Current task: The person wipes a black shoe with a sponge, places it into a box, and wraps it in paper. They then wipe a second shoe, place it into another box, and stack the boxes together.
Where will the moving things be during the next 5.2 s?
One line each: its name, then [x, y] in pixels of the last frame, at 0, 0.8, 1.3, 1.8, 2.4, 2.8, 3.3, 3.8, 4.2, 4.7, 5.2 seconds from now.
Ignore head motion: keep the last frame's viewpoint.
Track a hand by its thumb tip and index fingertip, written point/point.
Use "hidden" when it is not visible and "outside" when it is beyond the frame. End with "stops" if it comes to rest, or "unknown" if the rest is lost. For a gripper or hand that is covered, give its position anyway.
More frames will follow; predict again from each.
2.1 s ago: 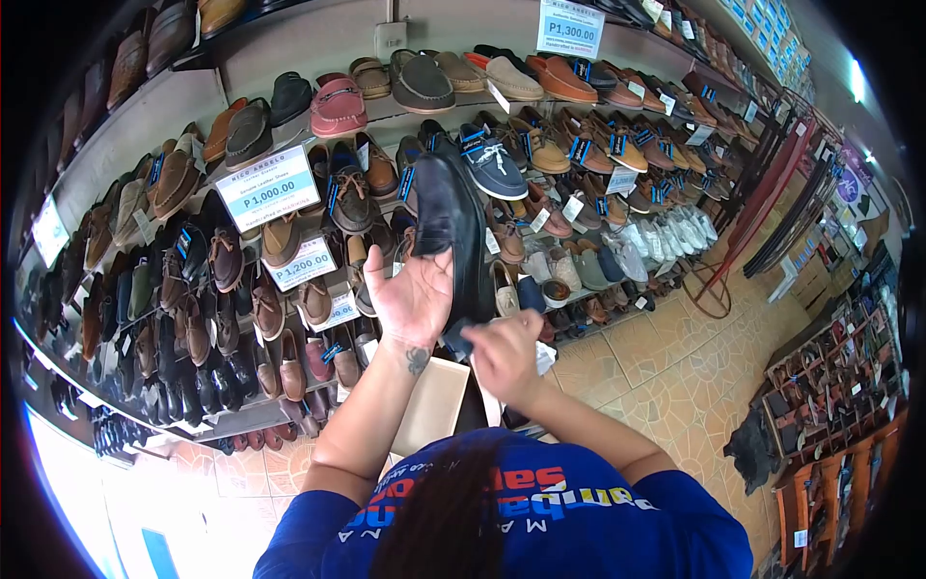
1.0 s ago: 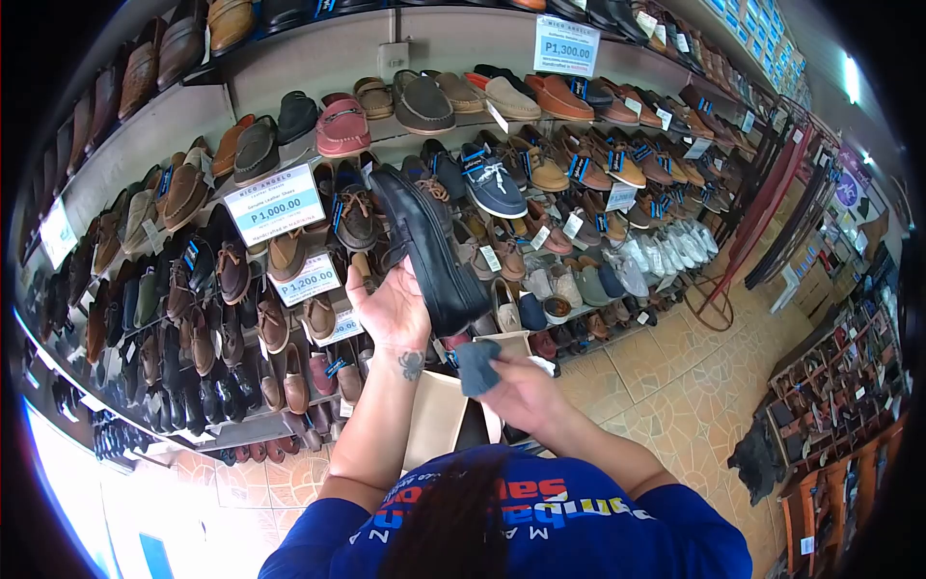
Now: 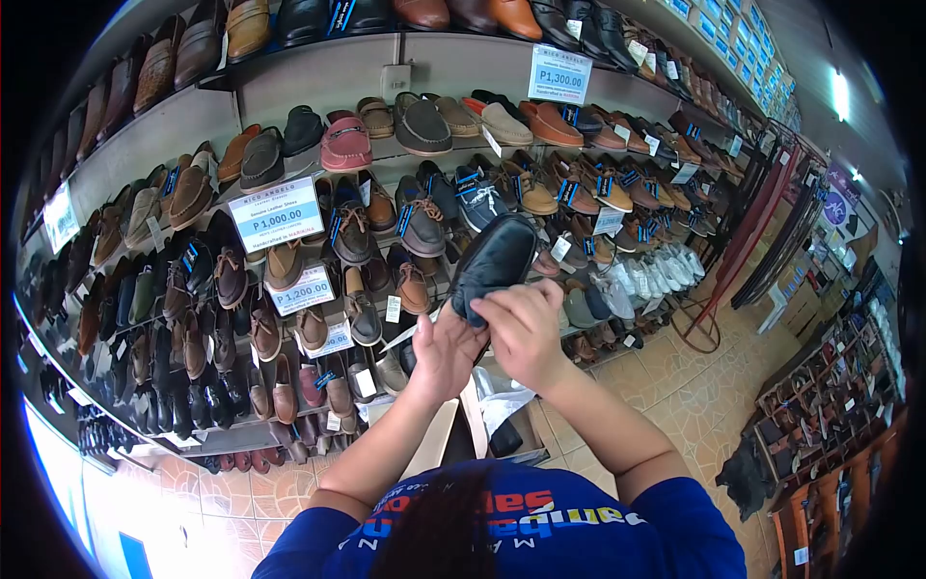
black leather loafer: [489, 275] [465, 319] [463, 319] [461, 325] [465, 347] [484, 325] [419, 414] [436, 417] stops
black leather loafer: [505, 437] [505, 437] [505, 437] [505, 437] [505, 437] [505, 437] [505, 437] [505, 437] [505, 437] [493, 407] [526, 360]
small dark sponge: [475, 305] [544, 279] [473, 336] [485, 337] [498, 337] [568, 352] [596, 420] [595, 421] [598, 427] [595, 416] [591, 408]
white tissue paper: [503, 405] [503, 405] [503, 405] [503, 405] [503, 405] [503, 405] [503, 405] [512, 381] [439, 398] [493, 420] [493, 420]
left hand: [416, 315]/[480, 285] [511, 394]/[489, 330] [478, 374]/[493, 341] [480, 366]/[492, 341] [489, 391]/[506, 359] [490, 360]/[488, 336] [403, 404]/[415, 406] [521, 414]/[523, 376] [410, 430]/[388, 437] [498, 445]/[511, 432] [541, 345]/[541, 343]
right hand: [507, 312]/[494, 296] [554, 293]/[538, 281] [503, 345]/[489, 337] [492, 345]/[477, 336] [515, 349]/[500, 335] [571, 356]/[569, 344] [600, 420]/[600, 413] [600, 422]/[599, 415] [607, 423]/[603, 418] [610, 415]/[601, 412] [605, 405]/[593, 403]

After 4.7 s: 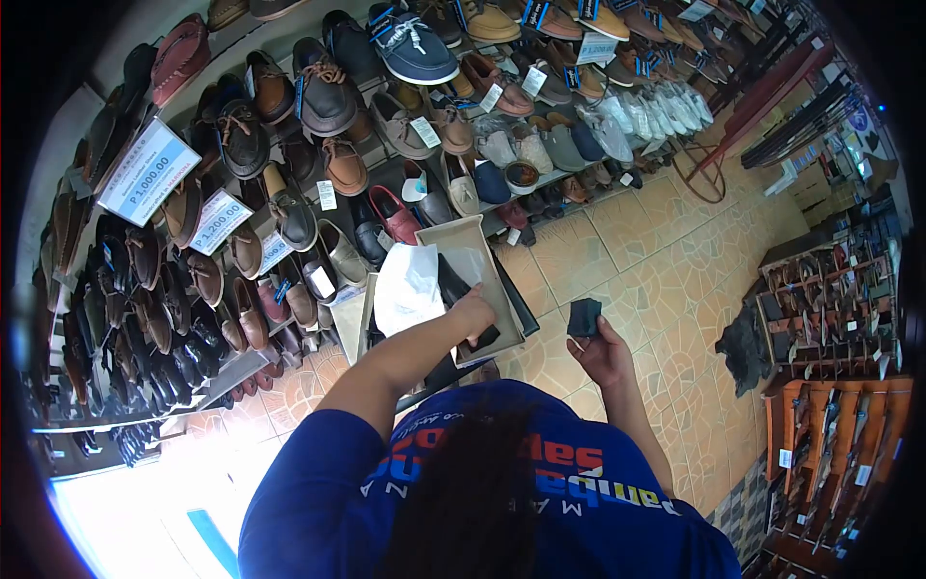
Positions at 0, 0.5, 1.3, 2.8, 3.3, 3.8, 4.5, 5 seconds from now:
black leather loafer: [460, 294] [479, 263] [464, 275] [444, 293] [425, 280] [421, 285] [418, 286] [420, 269]
small dark sponge: [583, 317] [577, 310] [478, 183] [521, 216] [495, 233] [462, 257] [429, 267] [409, 340]
left hand: [472, 340]/[486, 322] [499, 240]/[501, 232] [450, 286]/[467, 257] [409, 297]/[455, 283] [441, 289]/[462, 267] [454, 293]/[463, 272] [454, 288]/[461, 262] [468, 282]/[477, 256]
right hand: [602, 318]/[591, 310] [596, 308]/[580, 303] [501, 177]/[476, 179] [536, 209]/[532, 204] [445, 327]/[407, 312] [478, 266]/[448, 259] [445, 277]/[412, 266] [443, 334]/[414, 325]

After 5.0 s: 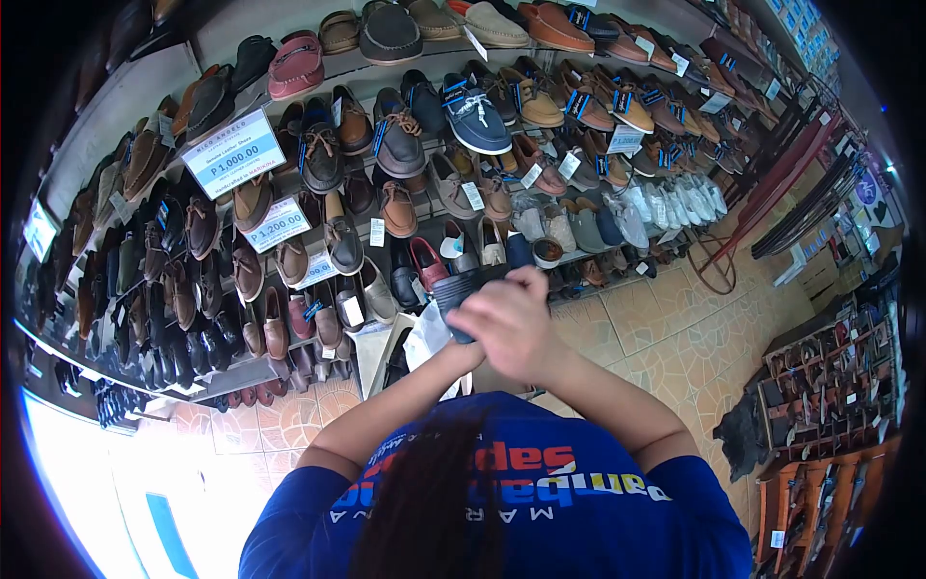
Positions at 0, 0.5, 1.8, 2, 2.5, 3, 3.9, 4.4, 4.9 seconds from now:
black leather loafer: [463, 295] [457, 293] [461, 247] [461, 247] [455, 254] [482, 242] [477, 231] [472, 262] [442, 281]
small dark sponge: [459, 327] [525, 268] [484, 307] [476, 261] [514, 229] [496, 259] [538, 270] [540, 250] [480, 274]
left hand: [499, 313]/[509, 295] [462, 307]/[476, 280] [407, 248]/[456, 229] [414, 253]/[465, 235] [410, 258]/[462, 235] [422, 267]/[460, 241] [407, 249]/[454, 220] [437, 266]/[490, 238] [459, 288]/[483, 268]
right hand: [484, 329]/[466, 314] [542, 283]/[526, 265] [500, 310]/[483, 296] [507, 279]/[491, 260] [525, 247]/[515, 230] [509, 273]/[514, 258] [533, 289]/[548, 267] [550, 273]/[540, 250] [522, 275]/[502, 255]

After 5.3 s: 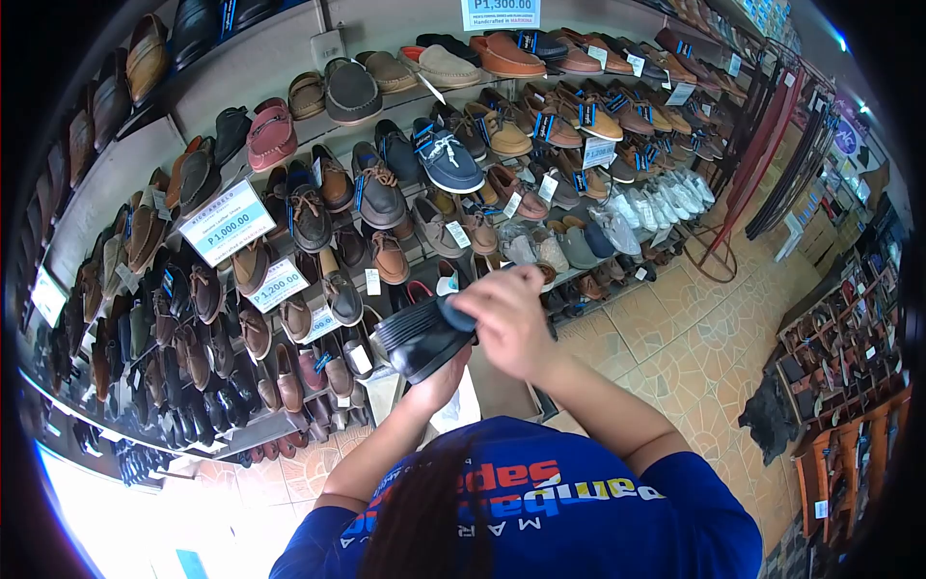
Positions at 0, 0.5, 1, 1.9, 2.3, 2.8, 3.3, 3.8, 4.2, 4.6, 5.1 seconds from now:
black leather loafer: [431, 330] [453, 267] [473, 323] [441, 308] [439, 311] [409, 291] [391, 281] [399, 289] [405, 288] [399, 286] [416, 285]
small dark sponge: [459, 311] [538, 288] [527, 289] [434, 265] [428, 290] [442, 344] [460, 379] [445, 319] [448, 302] [460, 319] [464, 349]
left hand: [455, 335]/[472, 311] [396, 294]/[429, 265] [466, 362]/[484, 337] [474, 366]/[445, 310] [470, 359]/[441, 299] [454, 338]/[421, 284] [439, 320]/[401, 271] [436, 299]/[392, 265] [443, 337]/[412, 285] [437, 349]/[409, 298] [434, 358]/[433, 312]
right hand: [494, 306]/[470, 292] [540, 295]/[536, 276] [534, 293]/[529, 276] [464, 276]/[449, 252] [457, 303]/[439, 286] [478, 340]/[455, 333] [486, 364]/[464, 352] [482, 333]/[459, 316] [480, 315]/[466, 290] [488, 320]/[479, 300] [487, 339]/[480, 326]

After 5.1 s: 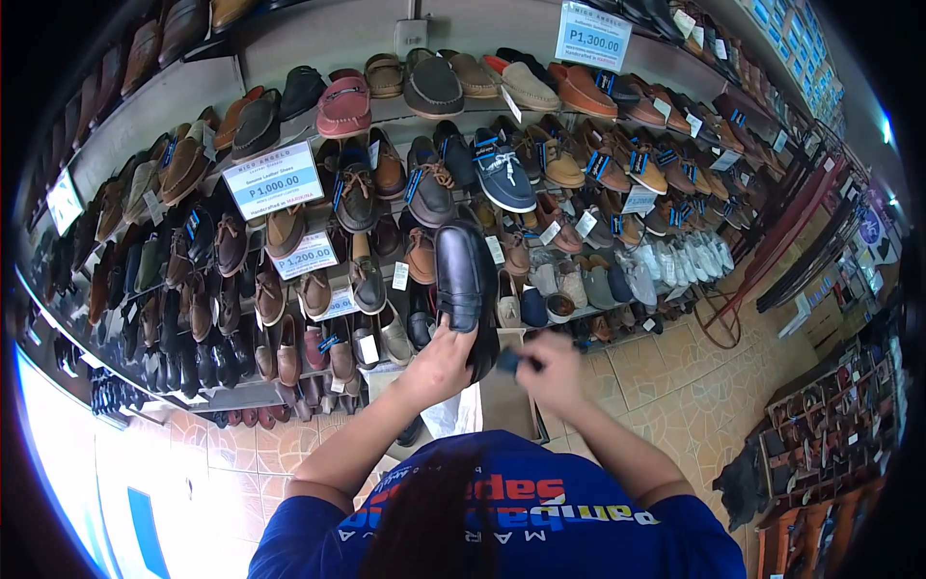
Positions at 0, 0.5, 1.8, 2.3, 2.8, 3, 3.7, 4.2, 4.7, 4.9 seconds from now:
black leather loafer: [466, 289] [473, 299] [357, 368] [388, 365] [452, 324] [456, 332] [453, 329] [429, 352] stops
small dark sponge: [509, 362] [517, 331] [534, 413] [547, 379] [575, 316] [567, 303] [559, 303] stops
white tissue paper: [454, 413] [454, 413] [454, 413] [454, 413] [454, 413] [454, 413] [454, 413] [451, 389] [414, 380] [400, 394]
cardboard shoebox: [505, 394] [505, 394] [505, 394] [505, 394] [505, 394] [505, 394] [501, 381] [504, 380] [581, 312] [535, 378]
left hand: [466, 365]/[478, 320] [474, 364]/[493, 332] [390, 424]/[395, 393] [404, 432]/[410, 403] [422, 423]/[417, 387] [426, 428]/[420, 395] [428, 403]/[421, 400] [480, 392]/[469, 385] [397, 373]/[395, 376] [385, 394]/[383, 397]
right hand: [525, 357]/[521, 342] [532, 338]/[530, 321] [539, 417]/[534, 399] [547, 377]/[555, 369] [574, 310]/[584, 310] [564, 299]/[575, 301] [519, 431]/[512, 425] [509, 443]/[507, 442] [640, 362]/[619, 347] [586, 406]/[570, 396]

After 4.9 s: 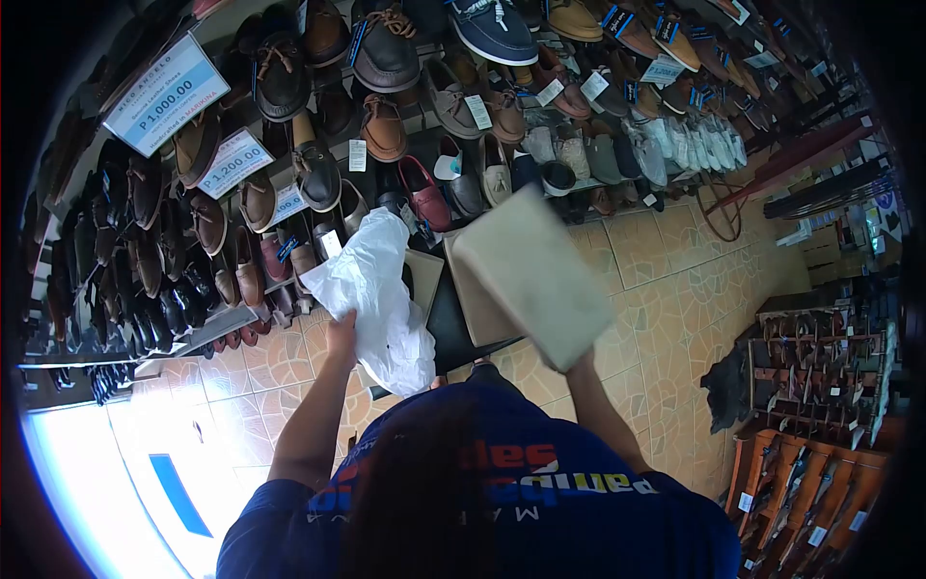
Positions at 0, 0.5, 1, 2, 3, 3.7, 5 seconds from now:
black leather loafer: [391, 287] [391, 287] [391, 287] [391, 287] [391, 287] [391, 287] [347, 279]
white tissue paper: [375, 297] [373, 292] [416, 277] [460, 240] [447, 291] [433, 294] hidden
cardboard shoebox: [534, 276] [537, 215] [489, 265] stops
left hand: [354, 309]/[353, 308] [335, 294]/[344, 296] [426, 327]/[434, 306] [376, 260]/[403, 234] [427, 357]/[426, 326] [477, 314]/[483, 285] [342, 294]/[357, 296]
right hand: [594, 312]/[574, 296] [541, 310]/[550, 311] [508, 305]/[498, 279] [578, 260]/[574, 229] [487, 307]/[489, 277] [486, 307]/[503, 271] unknown

